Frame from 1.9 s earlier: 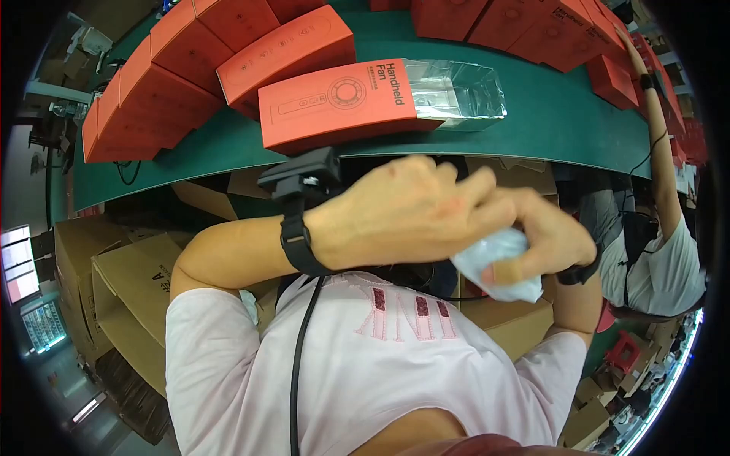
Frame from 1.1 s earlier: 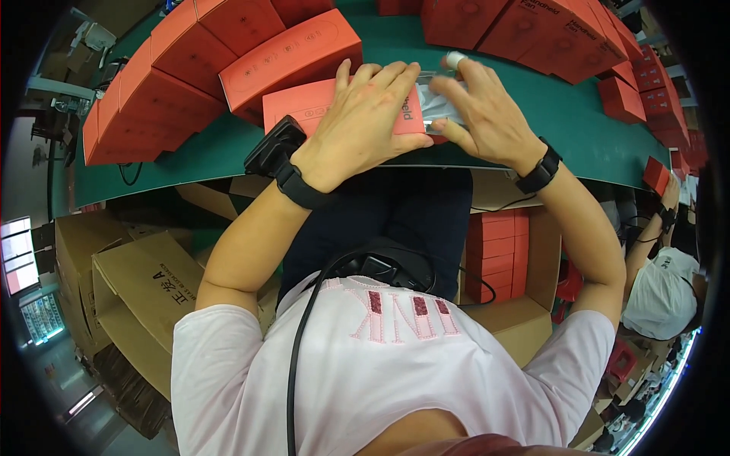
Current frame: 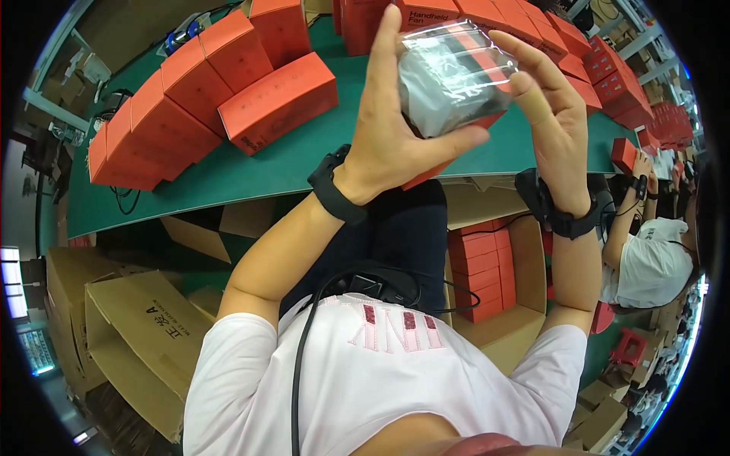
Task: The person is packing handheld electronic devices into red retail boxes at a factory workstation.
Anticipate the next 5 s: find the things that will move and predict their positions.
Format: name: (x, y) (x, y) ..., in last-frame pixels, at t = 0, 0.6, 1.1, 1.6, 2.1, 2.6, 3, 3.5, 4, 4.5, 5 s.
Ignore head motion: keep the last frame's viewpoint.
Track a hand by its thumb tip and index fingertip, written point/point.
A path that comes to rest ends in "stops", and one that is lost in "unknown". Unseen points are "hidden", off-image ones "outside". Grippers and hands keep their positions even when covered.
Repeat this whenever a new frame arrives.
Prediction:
red Handheld Fan box: (445, 142) (430, 133) (441, 132) (431, 108) (433, 117) (378, 42) (361, 29) stops
clear plastic tray: (454, 78) (440, 72) (428, 104) hidden hidden hidden hidden hidden hidden hidden hidden
red Handheld Fan box: (278, 103) (278, 103) (278, 103) (278, 103) (278, 103) (278, 103) (278, 103) (342, 89) (386, 112) (426, 112) (370, 147)
left hand: (470, 135)/(392, 8) (426, 110)/(415, 11) (430, 145)/(437, 75) (458, 141)/(411, 66) (453, 168)/(398, 84) (351, 150)/(296, 84) (254, 159)/(213, 136) (338, 167)/(257, 86) (387, 130)/(390, 41) (453, 142)/(441, 48) (415, 184)/(445, 126)
right hand: (507, 80)/(492, 39) (495, 136)/(517, 70) (477, 145)/(511, 61) (436, 133)/(447, 72) (440, 147)/(422, 102) (398, 42)/outside (334, 49)/(342, 28) (390, 91)/(365, 95) (485, 130)/(497, 49) (447, 123)/(469, 87) (436, 164)/(436, 142)

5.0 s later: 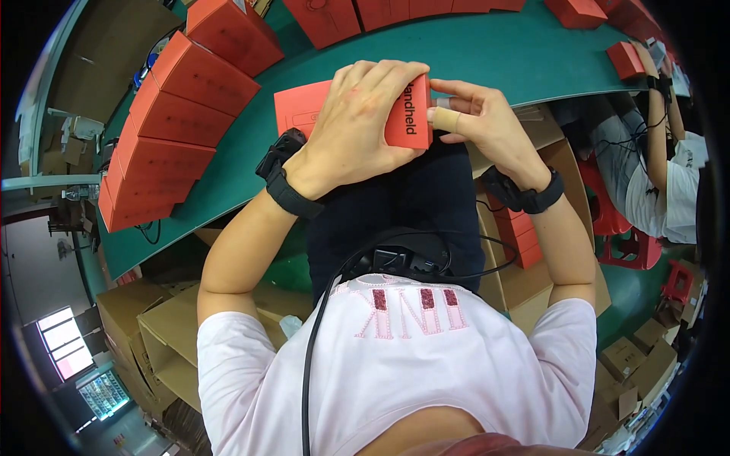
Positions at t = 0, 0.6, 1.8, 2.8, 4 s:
red Handheld Fan box: (354, 112) (347, 117) (312, 99) (292, 117) (310, 131)
clear plastic tray: hidden hidden (366, 93) (391, 78) (400, 75)
white protective bag: hidden hidden hidden (386, 75) (408, 67)
left hand: (413, 140)/(426, 67) (392, 151)/(415, 80) (353, 138)/(331, 42) (351, 110)/(334, 53) (395, 89)/(382, 77)
right hand: (429, 112)/(429, 87) (418, 119)/(406, 96) (392, 125)/(373, 71) (476, 39)/(465, 18) (423, 96)/(431, 57)

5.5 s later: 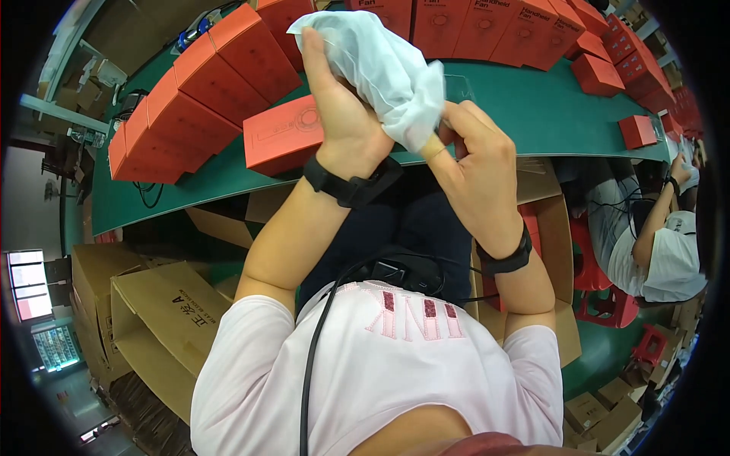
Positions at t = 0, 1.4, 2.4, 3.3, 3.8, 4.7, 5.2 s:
white protective bag: (376, 71) (404, 74) (410, 72) (450, 77) (491, 93) (429, 92) (517, 251)
grey handheld fan: hidden (440, 138) (431, 129) (487, 160) (518, 179) hidden hidden
left hand: (301, 34)/(357, 20) (279, 29)/(341, 28) (380, 9)/(394, 9) (452, 52)/(445, 35) (506, 97)/(512, 93) (444, 68)/(449, 71) (475, 221)/(484, 207)
right hand: (422, 132)/(425, 108) (447, 147)/(429, 131) (440, 137)/(423, 125) (456, 134)/(482, 101) (487, 147)/(522, 125) (476, 148)/(487, 112) (506, 221)/(462, 220)

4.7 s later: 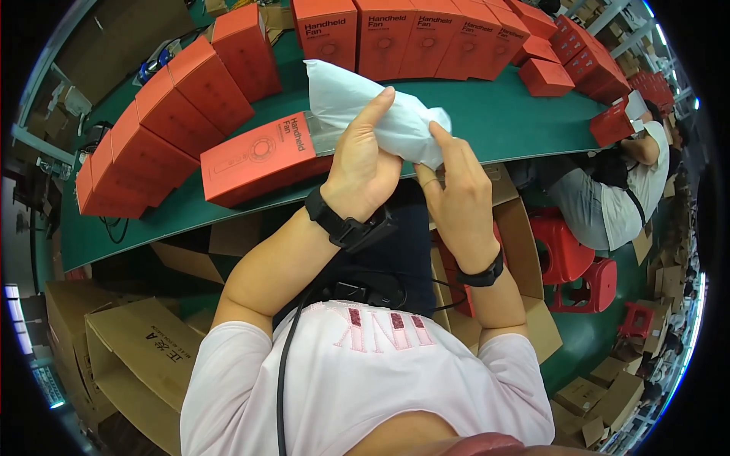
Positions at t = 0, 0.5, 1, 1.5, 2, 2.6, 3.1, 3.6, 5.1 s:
red Handheld Fan box: (262, 160) (262, 160) (262, 160) (256, 155) (262, 158) (258, 139) (328, 111) (327, 116) (375, 136)
clear plastic tray: (325, 135) (325, 135) (325, 135) (339, 124) (365, 126) (359, 98) (403, 118) (384, 131) (383, 147)
white protective bag: (376, 112) (475, 255) (418, 135) (348, 128) (372, 127) (363, 97) (416, 156) (407, 167) hidden
left hand: (390, 87)/(396, 90) (430, 231)/(437, 217) (349, 194)/(338, 85) (341, 164)/(336, 99) (336, 170)/(330, 109) (304, 154)/(287, 90) (376, 146)/(338, 85) (379, 149)/(338, 104) (412, 179)/(384, 119)
right hand: (426, 161)/(434, 126) (461, 228)/(419, 232) (455, 167)/(427, 137) (369, 150)/(352, 110) (414, 113)/(421, 116) (412, 97)/(408, 81) (476, 181)/(483, 83) (459, 189)/(453, 98) (447, 172)/(432, 130)

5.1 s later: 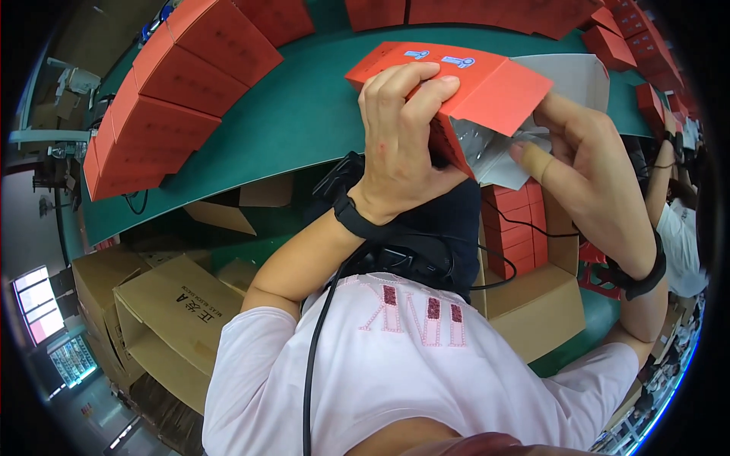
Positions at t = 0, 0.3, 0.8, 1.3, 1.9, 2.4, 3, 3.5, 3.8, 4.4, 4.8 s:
red Handheld Fan box: (439, 97) (447, 84) (432, 74) (441, 98) (430, 47) (459, 53) (456, 76) (458, 86) (449, 65) (432, 51) (420, 52)
clear plastic tray: (481, 142) (464, 91) (448, 77) (432, 19) (506, 35) (461, 23) (449, 47) (437, 70) (425, 77) hidden hidden
left hand: (473, 147)/(452, 77) (461, 128)/(428, 41) (444, 125)/(425, 15) (406, 122)/(368, 1) (444, 179)/(433, 185) (457, 107)/outside (458, 124)/(454, 41) (472, 162)/(424, 8) (451, 136)/(448, 41) (471, 105)/(394, 6) (469, 101)/(383, 5)
right hand: (523, 152)/(507, 95) (513, 127)/(498, 58) (491, 56)/(486, 38) (580, 65)/(572, 32) (507, 54)/(524, 49) (525, 67)/(520, 23) (491, 184)/(496, 97) (452, 136)/outside (495, 40)/outside (443, 64)/(439, 1) (422, 87)/(404, 23)

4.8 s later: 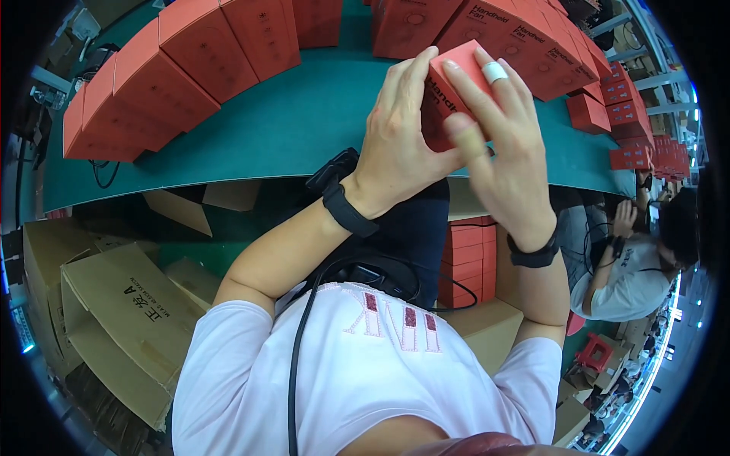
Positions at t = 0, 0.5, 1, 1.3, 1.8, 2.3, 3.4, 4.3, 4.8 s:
red Handheld Fan box: (459, 97) (463, 98) (579, 102) (582, 107) (582, 107) (582, 107) (582, 107) hidden hidden
red Handheld Fan box: (319, 21) (319, 21) (319, 21) (319, 21) outside (431, 58) (376, 144) (410, 129) (380, 127)
left hand: (474, 145)/(436, 46) (455, 162)/(423, 79) (379, 198)/(380, 158) (372, 185)/(368, 152) (337, 192)/(337, 161) (425, 162)/outside (396, 192)/(458, 154) (439, 189)/(489, 106) (414, 189)/(465, 111)
right hand: (447, 126)/(450, 68) (476, 107)/(509, 42) (585, 115)/(591, 73) (598, 110)/(613, 69) outside (456, 104)/outside (435, 186)/(432, 156) (506, 195)/(487, 166) (445, 148)/(449, 127)

